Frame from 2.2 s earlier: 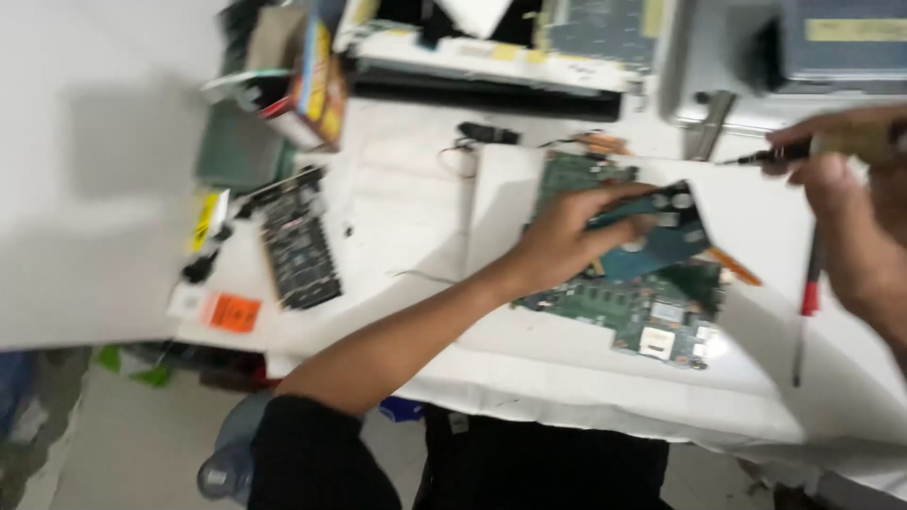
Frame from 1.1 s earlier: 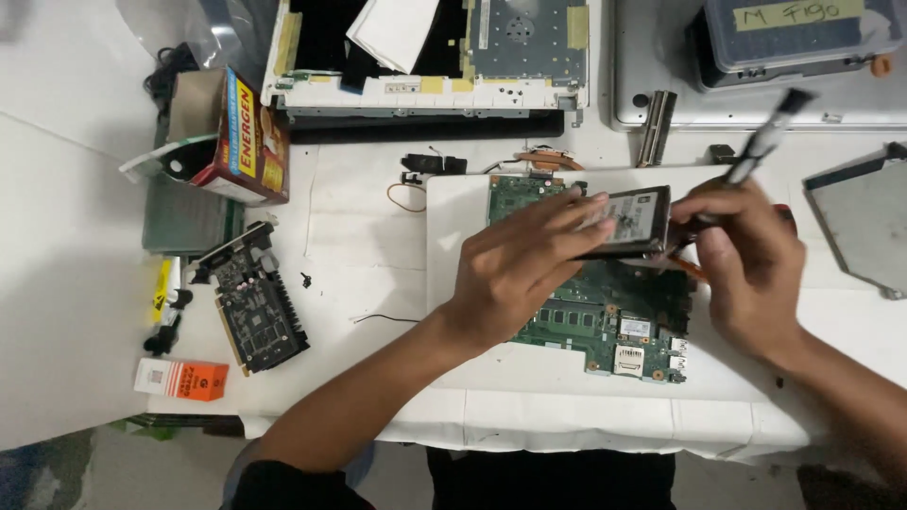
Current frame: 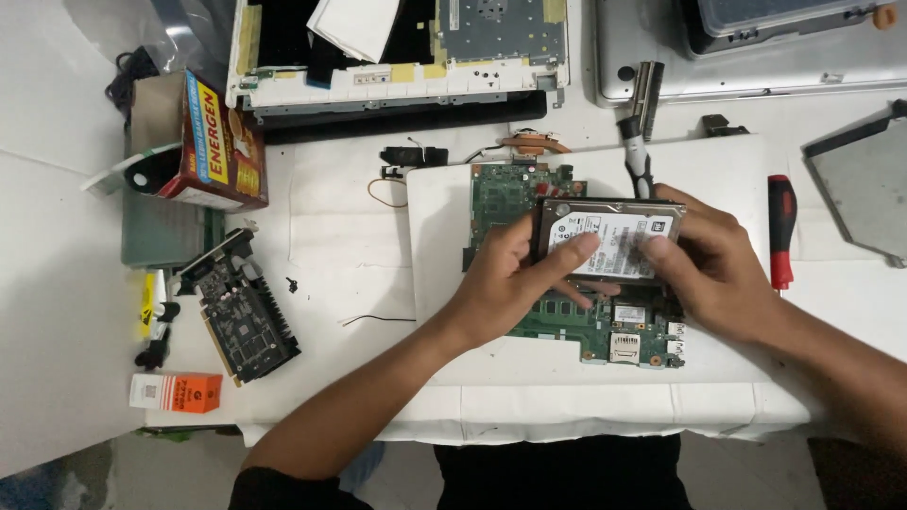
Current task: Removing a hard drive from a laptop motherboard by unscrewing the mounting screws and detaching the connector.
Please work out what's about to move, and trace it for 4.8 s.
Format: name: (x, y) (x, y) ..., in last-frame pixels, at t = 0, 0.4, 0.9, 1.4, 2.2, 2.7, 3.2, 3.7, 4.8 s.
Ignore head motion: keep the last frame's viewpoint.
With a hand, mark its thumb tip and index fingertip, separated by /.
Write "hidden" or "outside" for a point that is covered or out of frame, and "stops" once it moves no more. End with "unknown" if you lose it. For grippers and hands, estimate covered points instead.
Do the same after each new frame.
2.5-inch hard drive: (608, 241) (588, 220) (596, 231) (597, 226) (596, 227) (599, 240) stops
black and white precision screwdriver with yellow tape: (642, 181) (807, 172) (772, 208) (840, 201) (814, 210) (759, 229) (746, 232) (740, 252) (727, 222)
left hand: (587, 250)/(598, 235) (568, 227)/(563, 240) (579, 241)/(549, 264) (575, 232)/(580, 240) (575, 232)/(580, 238) (584, 251)/(537, 268) (583, 255)/(540, 274) (589, 258)/(572, 271) (590, 250)/(588, 255)
right hand: (647, 239)/(634, 257) (735, 185)/(723, 174) (723, 212)/(730, 194) (797, 186)/(790, 187) (763, 212)/(761, 181) (697, 221)/(652, 209) (714, 244)/(683, 211) (663, 240)/(677, 253) (695, 205)/(836, 223)

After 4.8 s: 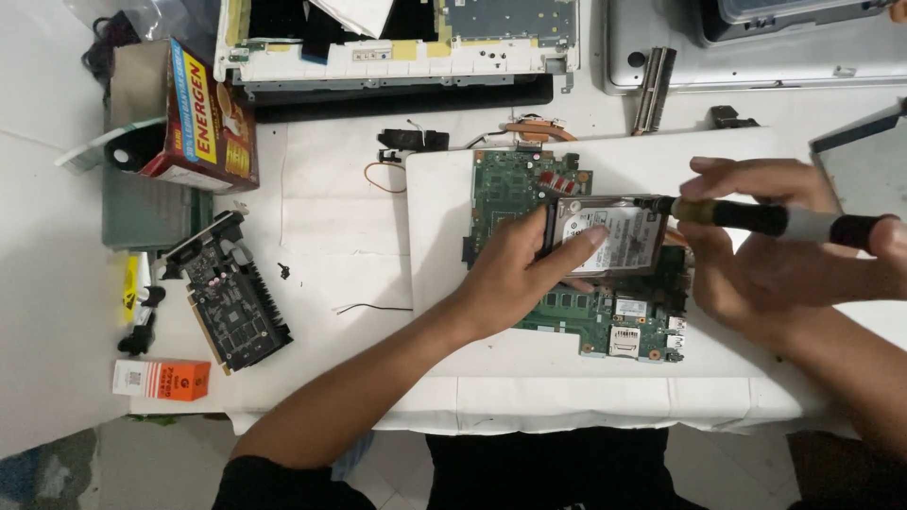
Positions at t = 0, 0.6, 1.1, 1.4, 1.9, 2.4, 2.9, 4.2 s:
black and white precision screwdriver with yellow tape: (744, 217) (738, 198) (738, 198) (741, 183) (747, 173) (745, 174) (745, 172) (817, 87)
left hand: (597, 242)/(592, 247) (595, 236)/(580, 246) (592, 239)/(573, 255) (593, 235)/(562, 256) (590, 231)/(589, 237) (591, 233)/(577, 248) (592, 233)/(579, 245) (566, 220)/(600, 219)
right hand: (708, 198)/(870, 221) (670, 229)/(861, 192) (683, 179)/(846, 187) (692, 189)/(861, 169) (699, 188)/(870, 139) (705, 192)/(875, 145) (689, 184)/(876, 136) (814, 100)/(883, 85)

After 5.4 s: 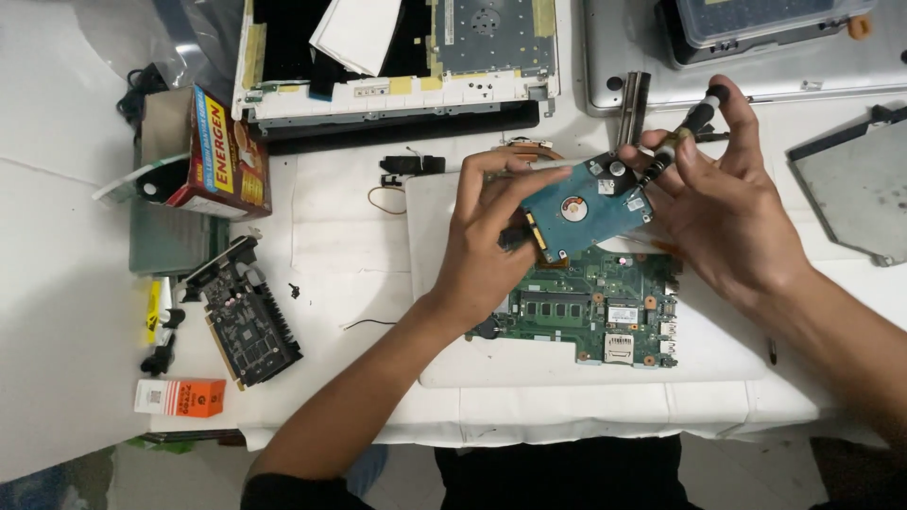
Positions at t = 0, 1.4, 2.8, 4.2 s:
2.5-inch hard drive: (587, 208) (587, 225) (578, 228) (579, 231)
black and white precision screwdriver with yellow tape: (682, 136) (672, 140) (653, 227) (631, 280)
left hand: (551, 225)/(562, 175) (569, 233)/(577, 179) (586, 269)/(575, 185) (582, 274)/(572, 191)
right hand: (679, 157)/(709, 84) (668, 173)/(706, 75) (622, 243)/(724, 200) (593, 293)/(689, 292)

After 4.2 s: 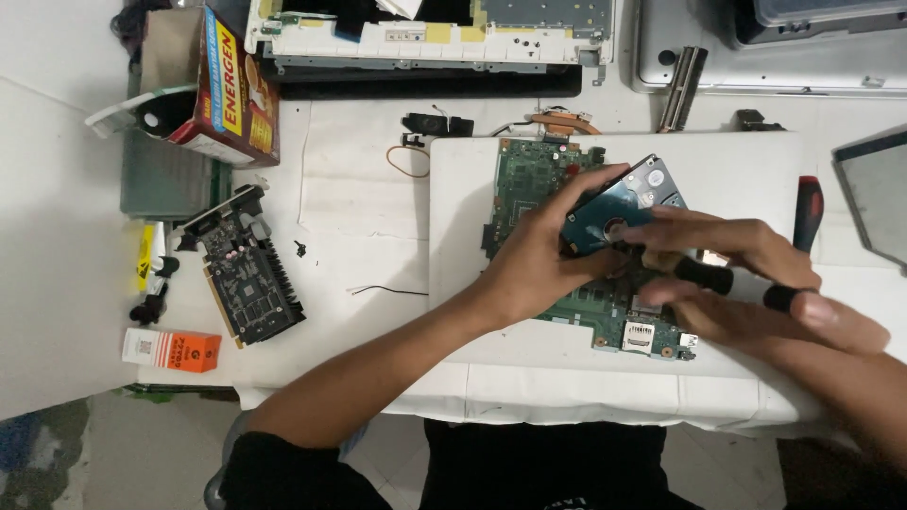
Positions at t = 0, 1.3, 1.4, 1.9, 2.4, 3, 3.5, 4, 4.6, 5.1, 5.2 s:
black and white precision screwdriver with yellow tape: (694, 271) (686, 265) (697, 266) (689, 257) (681, 260) (679, 267) (687, 261) (687, 243) (687, 243) (694, 250) (697, 240)
right hand: (638, 281)/(777, 289) (759, 281)/(632, 237) (773, 281)/(661, 228) (745, 271)/(616, 246) (639, 272)/(774, 267) (629, 282)/(783, 277) (764, 278)/(641, 244) (687, 284)/(771, 245) (715, 238)/(707, 232) (734, 252)/(673, 234) (667, 267)/(744, 221)

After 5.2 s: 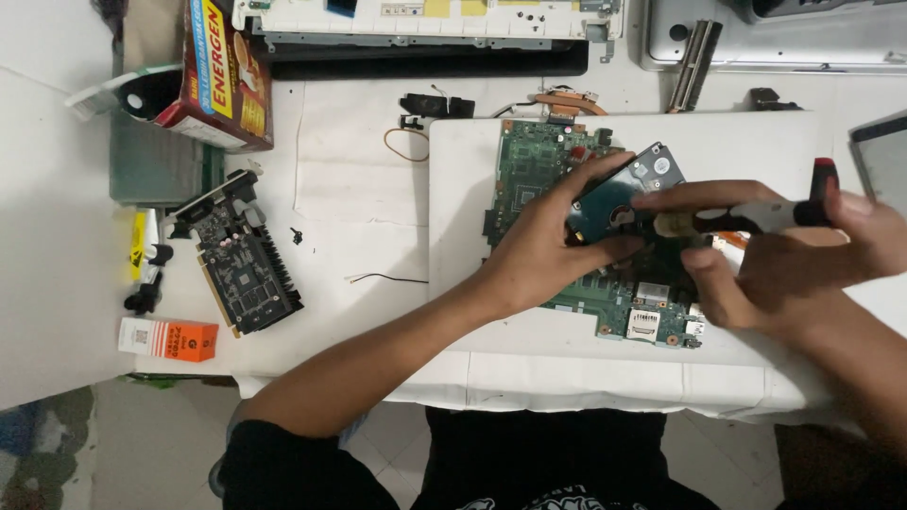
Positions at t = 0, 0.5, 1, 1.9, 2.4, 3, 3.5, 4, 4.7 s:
2.5-inch hard drive: (631, 201) (630, 201) (631, 206) (632, 205) (633, 206) (647, 213) (648, 210) (646, 210) (635, 204)
black and white precision screwdriver with yellow tape: (713, 221) (708, 233) (706, 247) (701, 250) (752, 222) (844, 234) (823, 228) (789, 229) hidden
left hand: (634, 245)/(628, 152) (635, 245)/(630, 151) (632, 251)/(630, 155) (630, 248)/(630, 154) (639, 250)/(639, 159) (644, 256)/(651, 166) (644, 254)/(651, 163) (642, 254)/(649, 164) (640, 251)/(641, 159)
right hand: (679, 250)/(766, 200) (727, 270)/(662, 192) (744, 256)/(695, 239) (792, 257)/(629, 229) (700, 222)/(696, 214) (785, 259)/(761, 198) (782, 209)/(759, 196) (728, 223)/(743, 196) unknown

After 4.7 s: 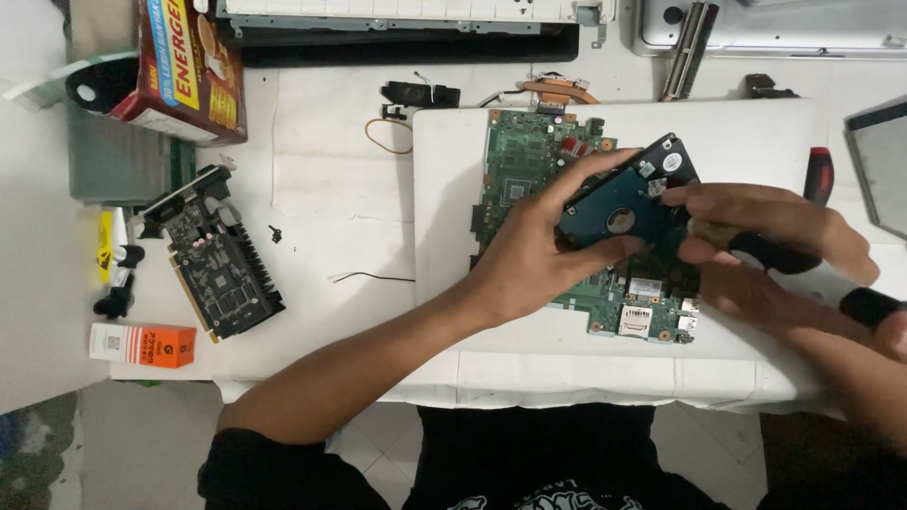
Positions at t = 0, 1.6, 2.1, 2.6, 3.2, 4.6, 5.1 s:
2.5-inch hard drive: (631, 203) (625, 180) (630, 174) (659, 225) (666, 234) (656, 217) (649, 216)
black and white precision screwdriver with yellow tape: hidden (901, 140) (821, 273) (774, 312) (779, 310) (766, 308) (769, 309)
left hand: (636, 252)/(637, 155) (627, 219)/(612, 134) (634, 212)/(617, 131) (651, 259)/(657, 176) (655, 269)/(666, 182) (635, 228)/(641, 170) (644, 241)/(633, 171)

